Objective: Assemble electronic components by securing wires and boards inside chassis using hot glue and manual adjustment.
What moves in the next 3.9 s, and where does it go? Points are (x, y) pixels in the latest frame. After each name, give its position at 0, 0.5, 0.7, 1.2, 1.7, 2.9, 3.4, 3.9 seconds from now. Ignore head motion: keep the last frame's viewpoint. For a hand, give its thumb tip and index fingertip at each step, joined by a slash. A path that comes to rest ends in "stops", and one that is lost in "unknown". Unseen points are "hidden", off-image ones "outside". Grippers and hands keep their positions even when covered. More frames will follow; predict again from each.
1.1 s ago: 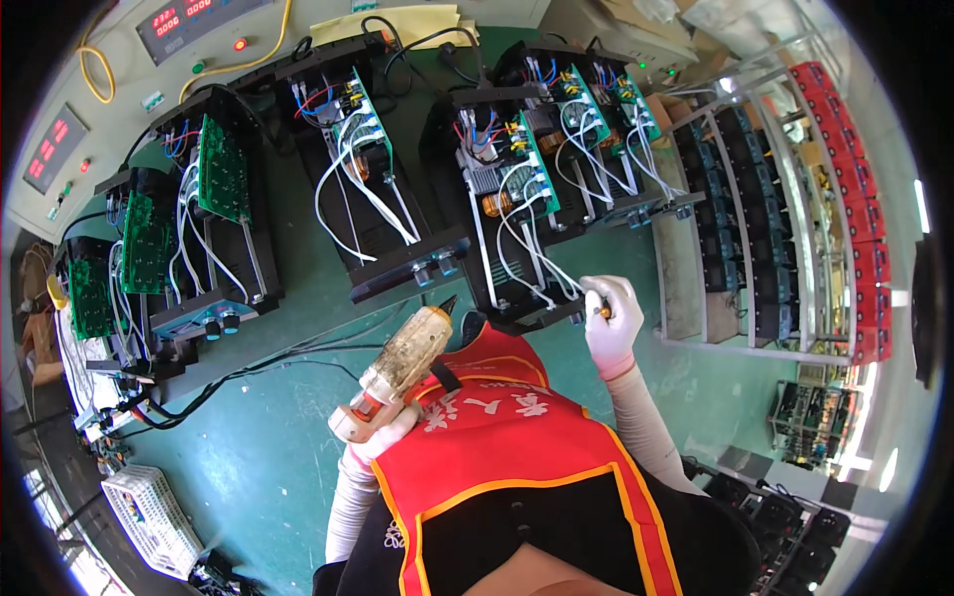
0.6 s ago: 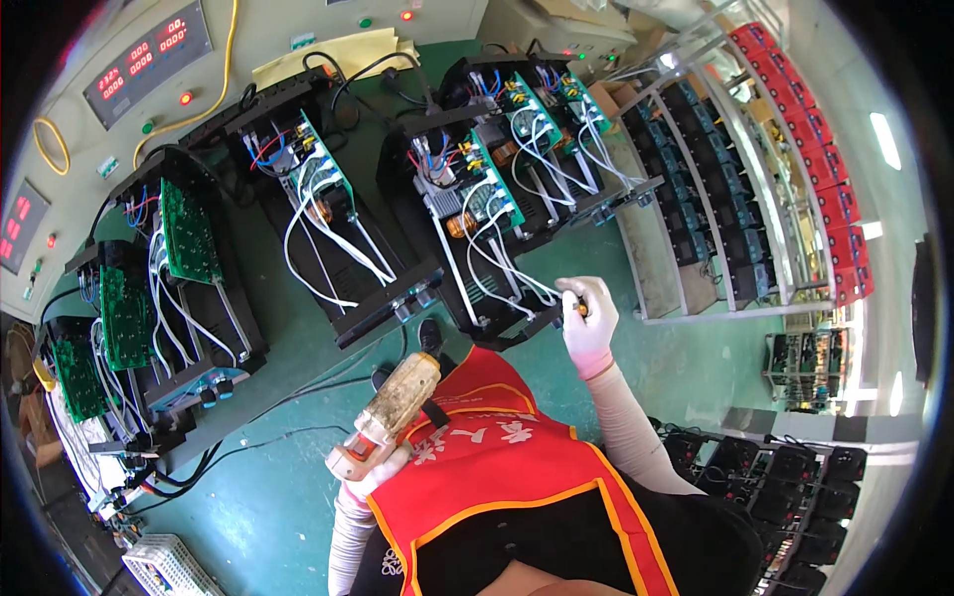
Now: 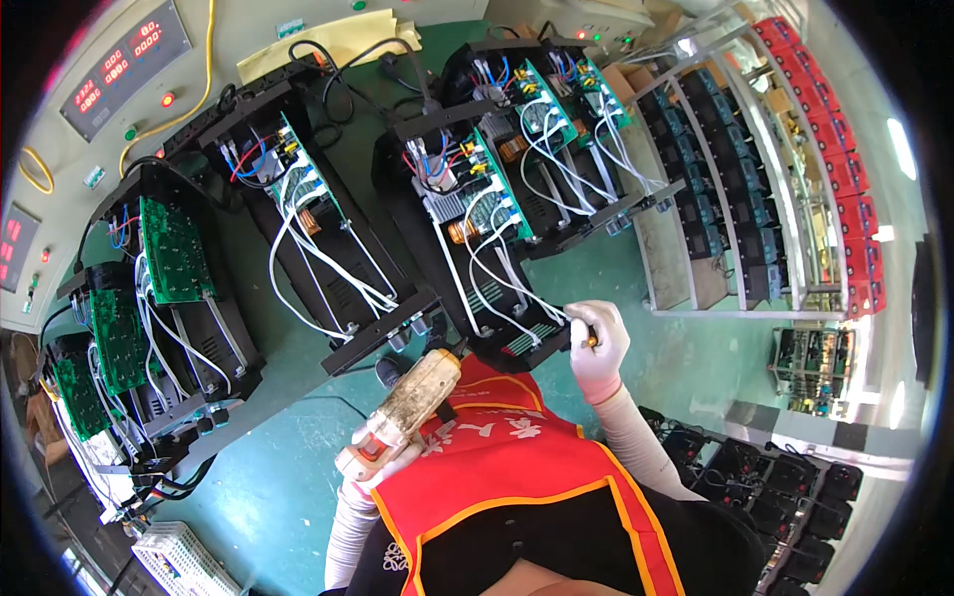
stained white hot glue gun: (402, 413) (415, 428) (418, 427) (446, 393) hidden outside (75, 461) (89, 432)
small yellow screwdriver: (592, 341) (605, 359) (616, 358) (618, 368) (621, 360) hidden (404, 427) (387, 475)
left hand: (410, 450)/(410, 407) (419, 446)/(418, 417) (414, 445)/(412, 418) (406, 449)/(398, 432) (403, 445)/(392, 438) outside (93, 491)/(76, 473) (99, 446)/(75, 432)
right hand: (581, 319)/(572, 311) (580, 335)/(574, 327) (592, 334)/(588, 335) (596, 346)/(586, 340) (599, 339)/(588, 333) (595, 318)/(589, 294) (407, 436)/(398, 426) (386, 492)/(382, 471)

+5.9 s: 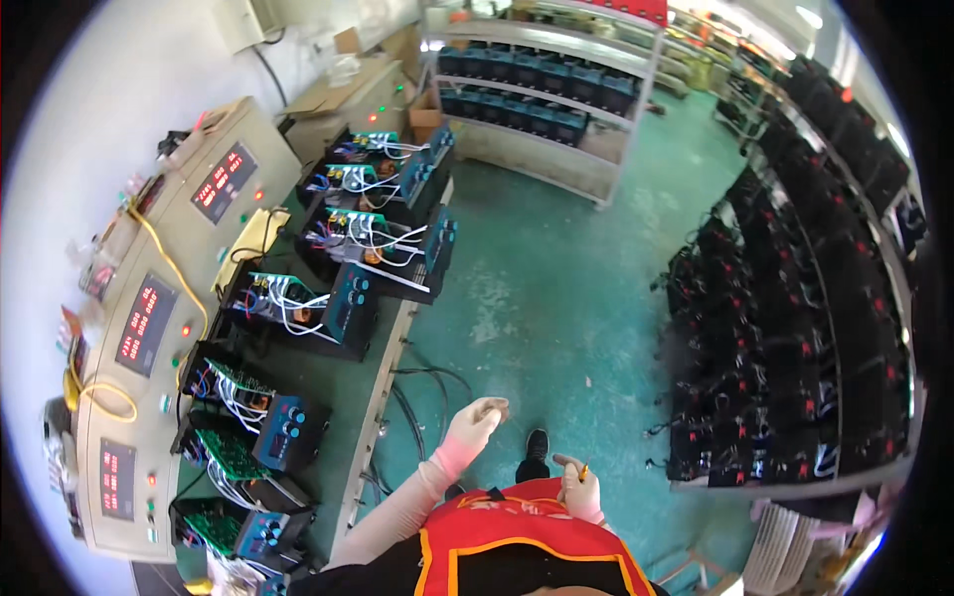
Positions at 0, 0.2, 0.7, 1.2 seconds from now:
small yellow screwdriver: (583, 472) (631, 423) (662, 340) (609, 219)
left hand: (495, 415)/(503, 406) (510, 398)/(514, 391) (520, 336)/(520, 335) (480, 339)/(478, 328)
right hand: (566, 466)/(554, 463) (618, 414)/(609, 407) (648, 340)/(640, 335) (594, 219)/(587, 218)

